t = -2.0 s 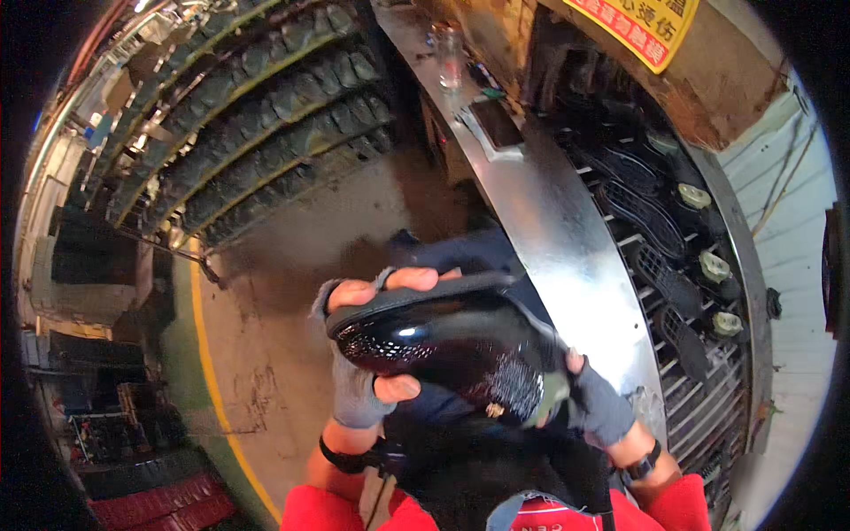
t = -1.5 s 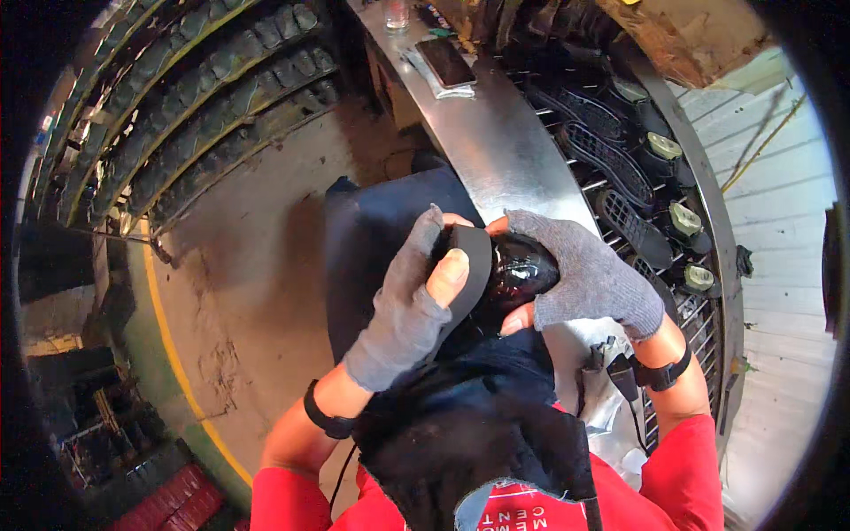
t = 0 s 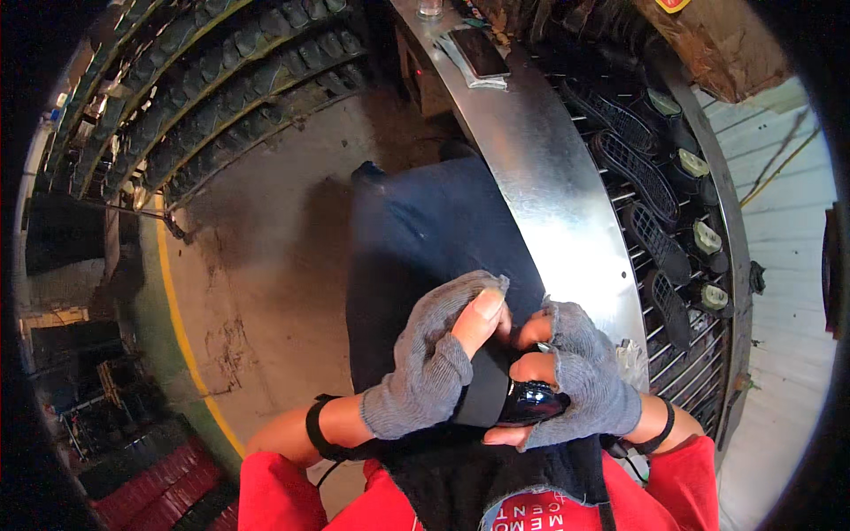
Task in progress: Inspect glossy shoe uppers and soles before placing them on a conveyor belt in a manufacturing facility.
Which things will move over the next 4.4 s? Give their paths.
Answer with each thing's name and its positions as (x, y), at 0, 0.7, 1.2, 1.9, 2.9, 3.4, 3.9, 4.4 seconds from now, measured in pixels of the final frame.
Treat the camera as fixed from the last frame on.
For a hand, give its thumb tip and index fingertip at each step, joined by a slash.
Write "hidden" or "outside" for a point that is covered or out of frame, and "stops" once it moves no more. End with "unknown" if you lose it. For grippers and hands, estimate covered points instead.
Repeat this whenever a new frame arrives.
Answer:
glossy black shoe upper on last: (531, 396) (512, 295) (454, 253) (483, 286) (471, 255) (459, 197) (721, 343) (703, 394)
black rubber sole: (483, 388) (451, 305) (508, 229) (488, 197) (435, 293) (415, 177) (739, 330) hidden
left hand: (487, 301)/(496, 325) (423, 189)/(460, 242) (406, 179)/(460, 195) (450, 298)/(450, 229) (439, 190)/(402, 136) (425, 237)/(431, 222) (444, 236)/(459, 239) (442, 232)/(452, 237)
right hand: (496, 439)/(519, 378) (587, 232)/(495, 255) (430, 459)/(428, 403) (495, 320)/(507, 187) (506, 260)/(481, 262) (475, 222)/(469, 242) (726, 344)/(718, 345) (654, 346)/(679, 314)

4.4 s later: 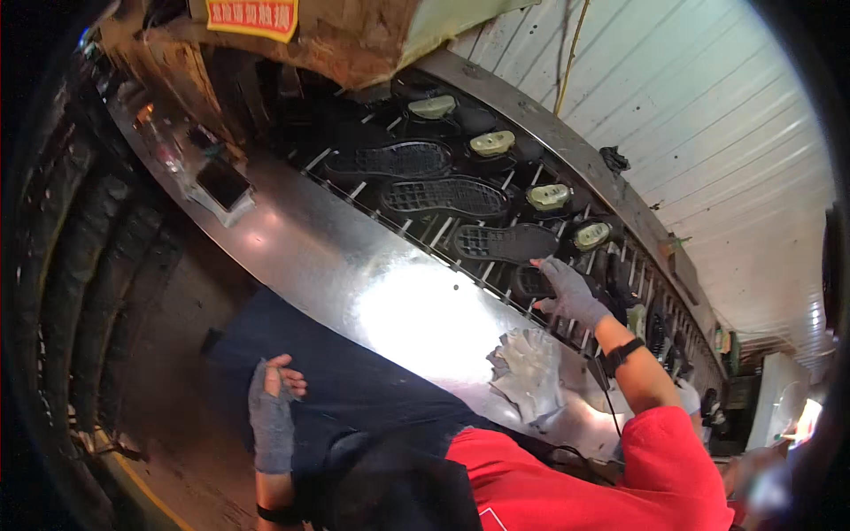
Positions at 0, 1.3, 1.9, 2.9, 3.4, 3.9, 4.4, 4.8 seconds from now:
glossy black shoe upper on last: (588, 238) (502, 282) (287, 371) (233, 417) (237, 437) (233, 451) (229, 475) (235, 478)
black rubber sole: (537, 281) (284, 376) (268, 388) (183, 387) (190, 399) (189, 413) (191, 442) (198, 448)
left hand: (268, 369)/(286, 361) (260, 349)/(264, 316) (238, 315)/(237, 290) (158, 375)/(195, 316) (271, 438)/(207, 360) (270, 457)/(219, 377) (260, 493)/(196, 407) (270, 493)/(210, 421)
right hand: (546, 303)/(547, 259) (521, 299)/(513, 282) (326, 345)/(320, 372) (288, 369)/(282, 385) (294, 395)/(300, 412) (289, 413)/(317, 439) (284, 447)/(314, 451) (289, 446)/(318, 448)

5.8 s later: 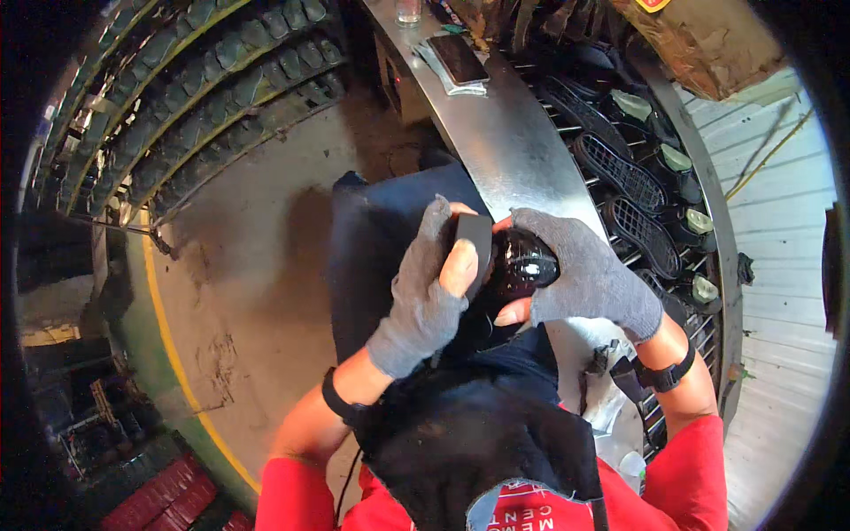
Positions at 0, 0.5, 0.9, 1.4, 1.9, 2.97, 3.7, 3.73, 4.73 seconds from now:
glossy black shoe upper on last: (521, 269) (490, 343) (510, 400) (523, 317) (406, 293) (448, 313) (466, 283) (472, 286) (443, 228)
black rubber sole: (471, 259) (446, 327) (462, 398) (473, 405) (454, 270) (418, 217) (386, 290) (390, 294) (391, 213)
left hand: (470, 252)/(467, 227) (460, 355)/(454, 275) (459, 311)/(468, 338) (397, 267)/(410, 232) (330, 234)/(411, 226) (423, 311)/(374, 245) (387, 115)/(440, 129) (392, 114)/(447, 141) (395, 241)/(419, 233)
right hand: (505, 325)/(501, 237) (473, 389)/(482, 285) (486, 447)/(498, 350) (577, 291)/(471, 283) (488, 326)/(481, 320) (430, 324)/(424, 197) (485, 231)/(425, 252) (488, 233)/(428, 253) (445, 229)/(441, 229)

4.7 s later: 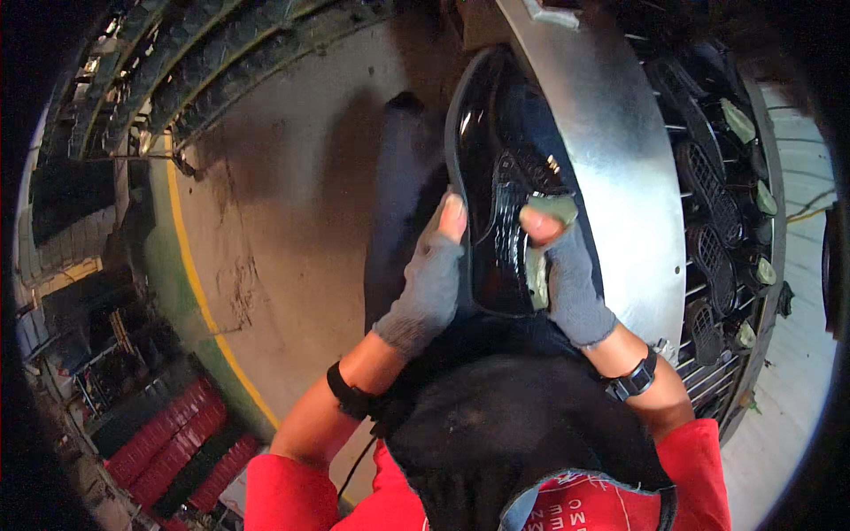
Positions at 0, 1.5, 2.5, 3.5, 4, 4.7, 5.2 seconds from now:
glossy black shoe upper on last: (511, 192) (689, 445) (689, 445) (689, 445) (689, 445) (689, 445) hidden
glossy black shoe upper on last: (744, 336) (744, 336) (714, 387) (597, 326) (532, 351) (524, 415) (483, 450)
black rubber sole: (700, 333) (645, 343) (521, 302) (508, 274) (500, 242) (516, 288) (444, 340)
left hand: (457, 210)/(486, 199) (588, 299)/(585, 279) (575, 278)/(589, 227) (502, 160)/(561, 122) (448, 241)/(555, 172) (526, 430)/(554, 314) (467, 505)/(411, 392)
right hand: (527, 213)/(518, 206) (635, 388)/(668, 347) (712, 389)/(719, 373) (636, 328)/(569, 310) (585, 329)/(520, 312) (579, 371)/(517, 359) (574, 407)/(534, 346)

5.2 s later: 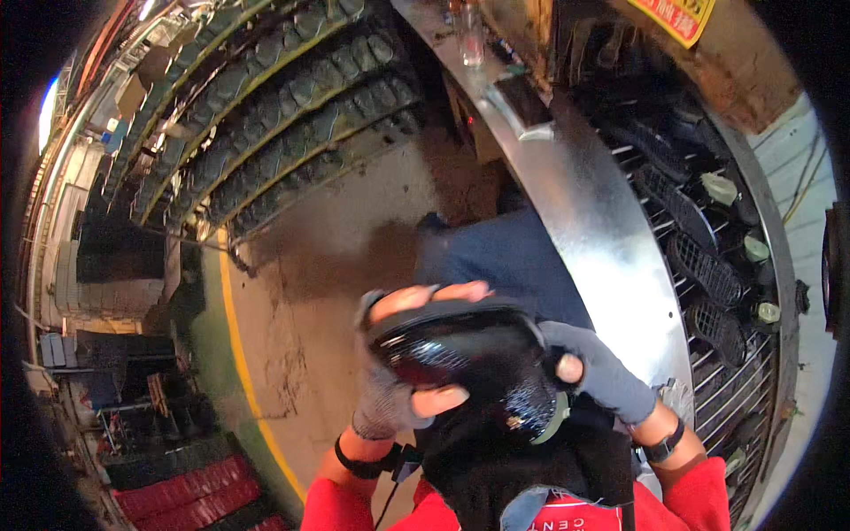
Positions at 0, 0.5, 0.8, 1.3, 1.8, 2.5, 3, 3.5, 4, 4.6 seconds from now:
glossy black shoe upper on last: (478, 365) (597, 325) (572, 325) (560, 392) (541, 440) (514, 299) (494, 318) (517, 329) (516, 345) (493, 257)
black rubber sole: (452, 309) (555, 305) (532, 310) (514, 382) (517, 431) (563, 276) (527, 273) (521, 254) (491, 364) (475, 261)
left hand: (469, 403)/(423, 280) (562, 325)/(552, 247) (535, 316)/(534, 285) (517, 412)/(527, 335) (524, 353)/(534, 378) (473, 260)/(494, 252) (422, 299)/(488, 278) (502, 342)/(480, 285) (479, 213)/(499, 225) (476, 260)/(467, 233)
right hand: (557, 361)/(528, 341) (610, 341)/(605, 265) (561, 382)/(562, 295) (537, 449)/(548, 339) (529, 483)/(561, 406) (489, 488)/(497, 418) (511, 348)/(556, 250) (519, 343)/(530, 247) (568, 301)/(515, 306) (529, 281)/(516, 271)

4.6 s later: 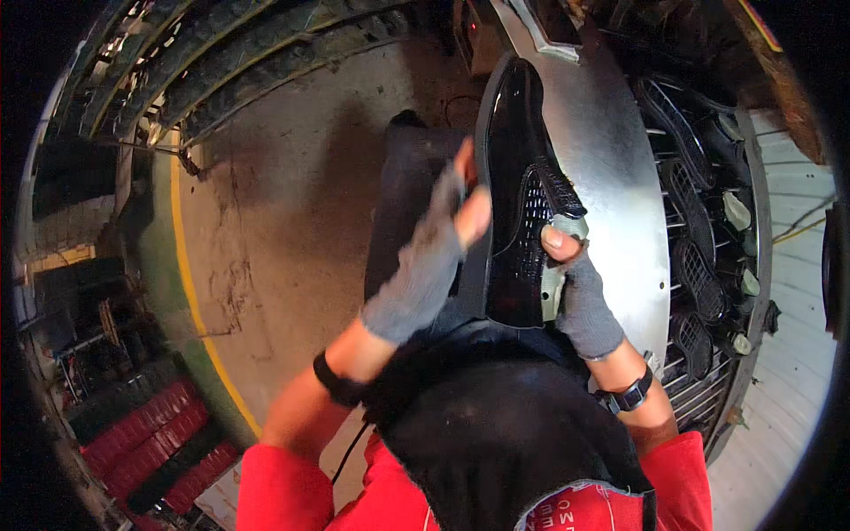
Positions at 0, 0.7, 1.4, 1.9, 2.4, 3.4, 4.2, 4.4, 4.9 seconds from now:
glossy black shoe upper on last: (525, 199) (478, 169) (472, 183) (714, 288) (689, 428) hidden hidden hidden hidden
black rubber sole: (479, 192) (546, 137) (545, 134) (720, 249) (697, 411) hidden hidden hidden hidden
glossy black shoe upper on last: (736, 215) (736, 215) (736, 215) (736, 215) (736, 215) (726, 247) (590, 271) (575, 285) (594, 271)
black rubber sole: (688, 206) (688, 206) (688, 206) (688, 206) (688, 206) (507, 247) (493, 314) (491, 315) (486, 203)
left hand: (489, 194)/(474, 155) (481, 196)/(490, 151) (465, 244)/(555, 173) (561, 229)/(569, 220) (501, 227)/(506, 225) (518, 244)/(521, 230) (590, 177)/(564, 137) (527, 176)/(553, 151) (515, 116)/(544, 104)
right hand: (549, 235)/(526, 215) (568, 248)/(553, 152) (585, 225)/(554, 179) (721, 316)/(711, 304) (688, 416)/(705, 410) (744, 244)/(730, 246) (616, 334)/(595, 259) (606, 289)/(541, 290) (632, 266)/(574, 253)

